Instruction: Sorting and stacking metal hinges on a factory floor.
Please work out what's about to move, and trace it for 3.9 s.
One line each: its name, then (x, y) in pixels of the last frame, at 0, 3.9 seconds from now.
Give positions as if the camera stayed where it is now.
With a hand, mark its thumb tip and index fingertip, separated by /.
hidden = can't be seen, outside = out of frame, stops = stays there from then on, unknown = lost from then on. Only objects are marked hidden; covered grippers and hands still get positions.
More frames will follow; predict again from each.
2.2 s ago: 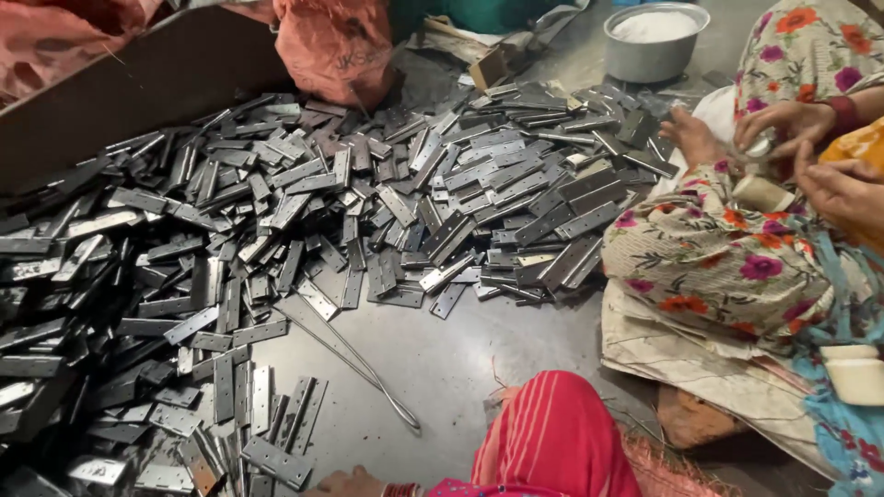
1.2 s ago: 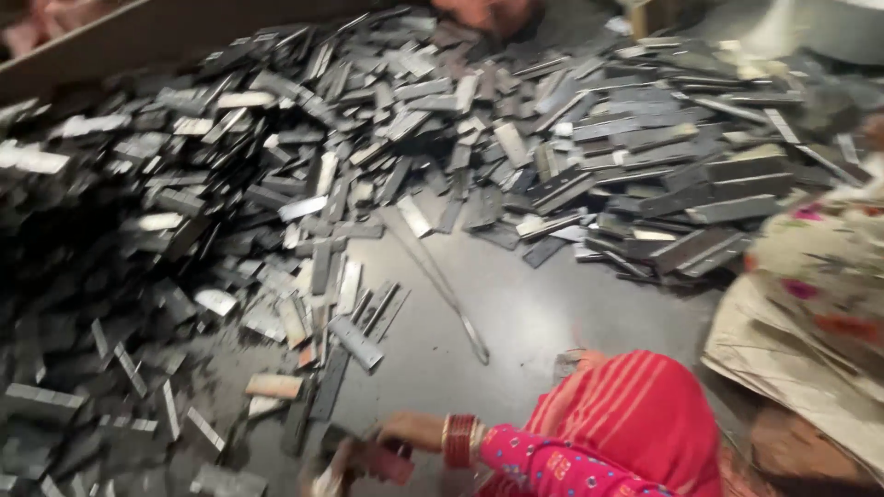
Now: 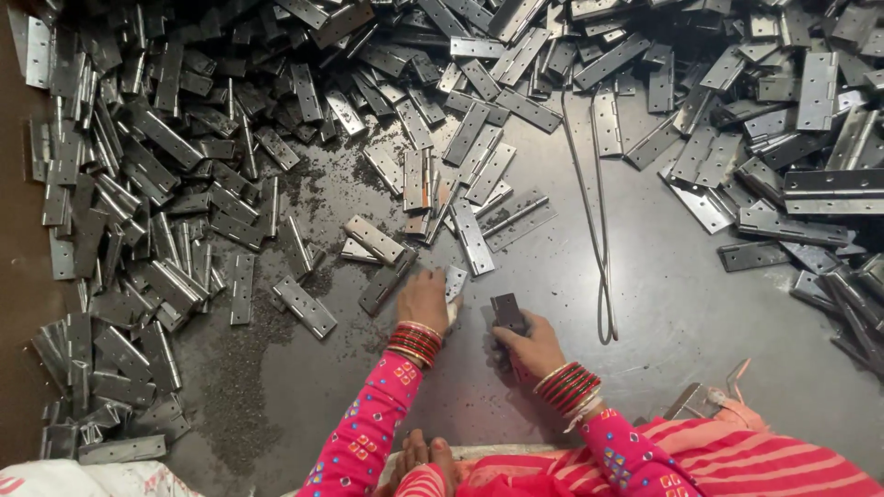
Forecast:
left hand: (456, 297)/(441, 279) (482, 329)/(484, 318)
right hand: (496, 330)/(495, 326) (735, 319)/(722, 317)

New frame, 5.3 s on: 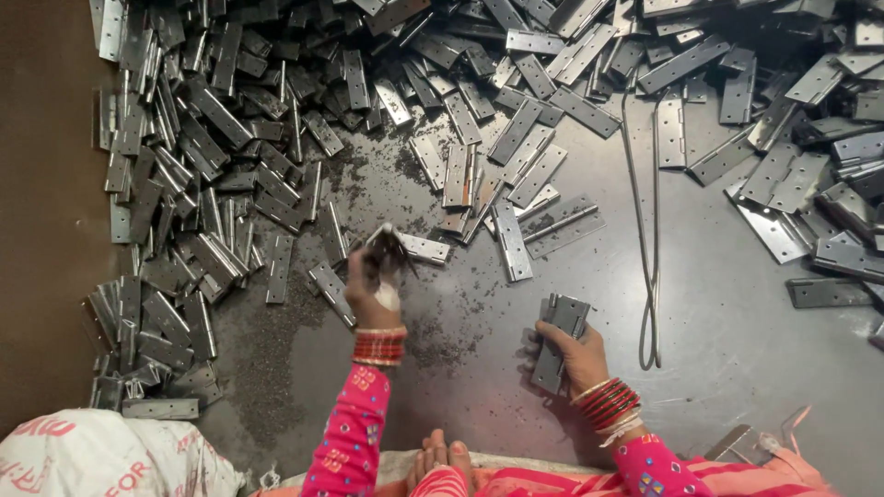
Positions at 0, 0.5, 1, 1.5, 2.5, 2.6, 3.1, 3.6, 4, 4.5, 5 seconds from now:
shiny folded hinge: (388, 254) (501, 314) hidden hidden hidden hidden hidden hidden hidden hidden hidden
shiny folded hinge: (420, 248) (420, 248) (408, 246) (425, 256) (554, 338) (557, 336) hidden hidden hidden hidden hidden
folded steel hinge: (333, 293) (333, 293) (333, 293) (333, 293) (333, 293) (333, 293) (311, 285) (301, 284) (331, 302) (548, 338) hidden
half-open steel hinge: (333, 232) (333, 232) (333, 232) (333, 232) (333, 232) (333, 232) (333, 232) (333, 232) (333, 232) (333, 232) (318, 221)
left hand: (389, 261)/(383, 247) (495, 326)/(490, 302) (438, 269)/(441, 253) (412, 262)/(416, 233) (508, 309)/(504, 299) (473, 301)/(465, 290) (345, 292)/(312, 298) (312, 297)/(305, 293) (329, 298)/(330, 292) (517, 305)/(507, 283) (335, 231)/(315, 243)
right hand: (541, 324)/(544, 321) (546, 322)/(537, 319) (538, 322)/(537, 328) (533, 325)/(535, 330) (533, 327)/(527, 321) (537, 326)/(529, 324) (536, 327)/(533, 325) (533, 325)/(530, 325) (534, 323)/(531, 324) (556, 316)/(536, 318) (532, 328)/(523, 330)

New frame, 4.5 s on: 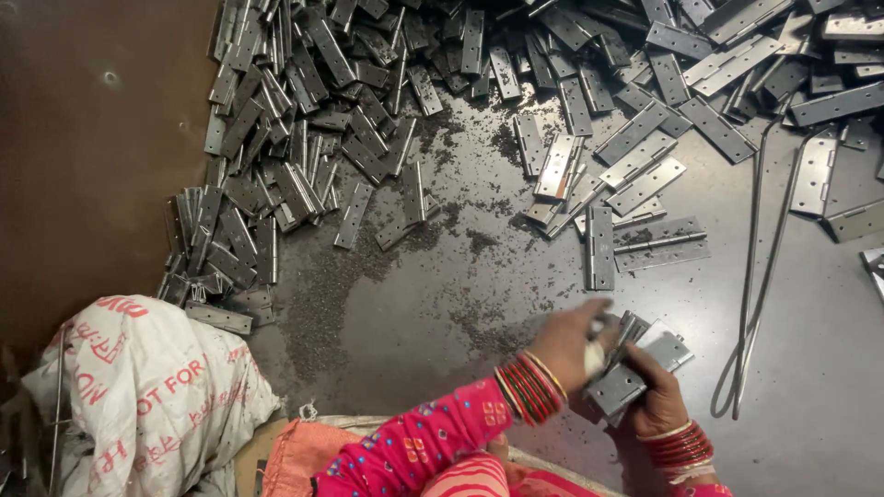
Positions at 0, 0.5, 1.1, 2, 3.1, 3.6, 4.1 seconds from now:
half-open steel hinge: (413, 191) (410, 180) (400, 237) hidden hidden hidden hidden
dull grey hinge: (401, 229) (401, 229) (401, 229) (427, 209) (436, 208) (427, 214) (395, 272)
left hand: (606, 325)/(600, 300) (426, 196)/(403, 202) (399, 258)/(392, 253) (422, 230)/(406, 213) (436, 227)/(418, 221) (430, 225)/(414, 218) (385, 284)/(376, 276)
right hand: (638, 348)/(613, 343) (611, 352)/(597, 351) (617, 358)/(601, 357) (622, 358)/(602, 343) (624, 361)/(604, 348) (618, 365)/(601, 351) (621, 360)/(604, 344)

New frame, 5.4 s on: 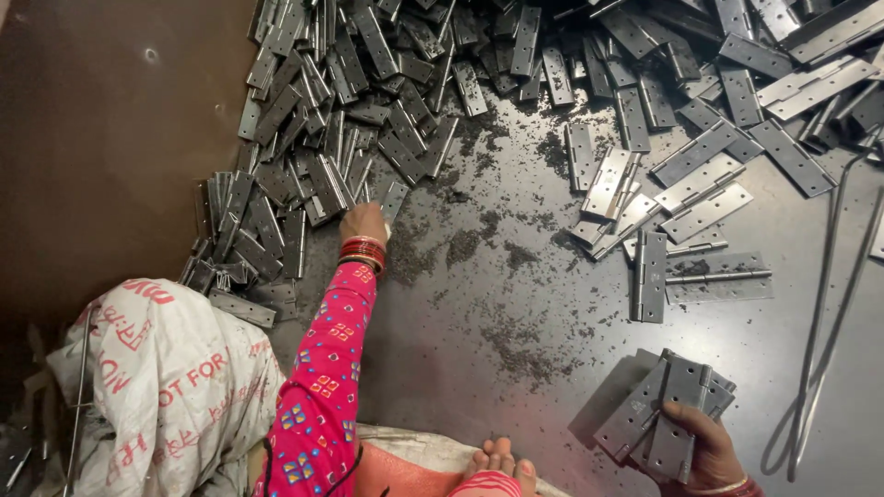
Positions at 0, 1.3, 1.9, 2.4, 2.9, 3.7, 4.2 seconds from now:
first stack of steel hinges: (666, 411) (655, 415) (714, 414) outside outside hidden hidden
grey folded hinge: (392, 203) (413, 279) (725, 406) hidden hidden hidden hidden
bright steel hinge: (649, 276) (649, 276) (649, 276) (649, 276) (649, 276) (632, 268) (630, 299)
left hand: (386, 217)/(376, 213) (387, 273)/(422, 276) (705, 456)/(719, 422) unknown
right hand: (672, 406)/(652, 388) (656, 403)/(636, 387) (780, 426)/(748, 405) unknown

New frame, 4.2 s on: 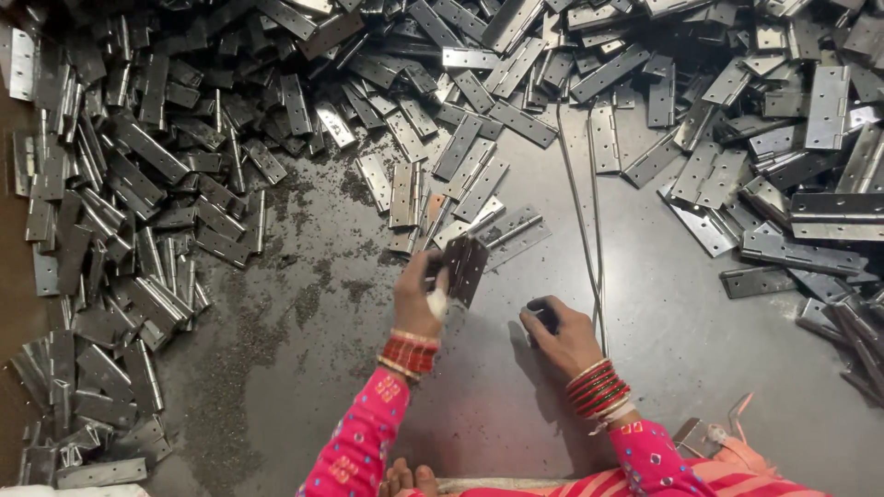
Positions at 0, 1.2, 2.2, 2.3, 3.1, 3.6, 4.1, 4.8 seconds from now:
second stack of steel hinges: hidden hidden (549, 333) (558, 329) (559, 325) (555, 322) (554, 313) (550, 325)
bright steel hinge: (463, 269) (570, 292) hidden hidden hidden hidden hidden hidden
open steel hinge: (512, 235) (452, 276) hidden hidden hidden hidden hidden hidden
folded silver hinge: (471, 221) (471, 221) (471, 221) (483, 217) (477, 231) (458, 234) (519, 287) (549, 324)
left hand: (447, 270)/(443, 256) (478, 284)/(459, 262) (493, 257)/(486, 249) (478, 246)/(464, 228) (474, 261)/(446, 247) (462, 240)/(456, 234) (513, 299)/(510, 294) (487, 211)/(474, 205)
right hand: (525, 316)/(532, 310) (577, 287)/(566, 282) (537, 306)/(534, 303) (547, 295)/(547, 297) (550, 297)/(555, 296) (548, 297)/(552, 294) (549, 294)/(551, 286) (546, 302)/(544, 295)

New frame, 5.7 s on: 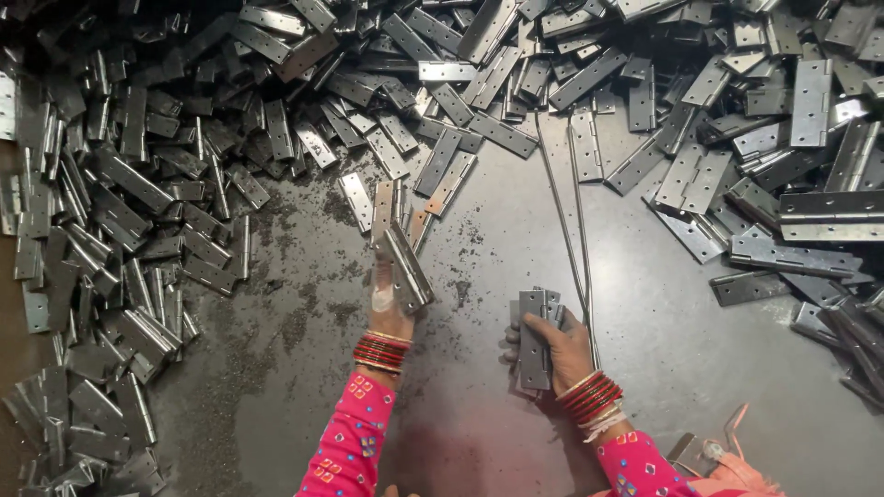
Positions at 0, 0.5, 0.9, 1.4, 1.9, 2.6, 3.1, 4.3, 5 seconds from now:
second stack of steel hinges: (536, 340) (545, 320) (546, 336) stops
folded silver hinge: (406, 266) (545, 332) (547, 334) hidden hidden hidden hidden hidden hidden
rust-tinted steel hinge: (388, 207) (388, 207) (388, 207) (389, 229) (373, 264) (444, 291) (551, 338) hidden hidden
tarnished steel hinge: hidden (407, 225) (407, 225) (407, 225) (407, 225) (407, 225) (400, 198) (399, 212) (383, 249)
left hand: (382, 263)/(406, 259) (552, 355)/(545, 325) (416, 227)/(401, 220) (383, 252)/(376, 241) (360, 278)/(354, 276) (454, 278)/(449, 268) (405, 215)/(382, 212) (409, 235)/(378, 232) (380, 255)/(379, 257)
right hand: (530, 315)/(532, 307) (579, 294)/(541, 296) (561, 305)/(530, 312) (542, 308)/(535, 303) (541, 310)/(537, 305) (543, 308)/(537, 306) (537, 311)/(529, 308) stops

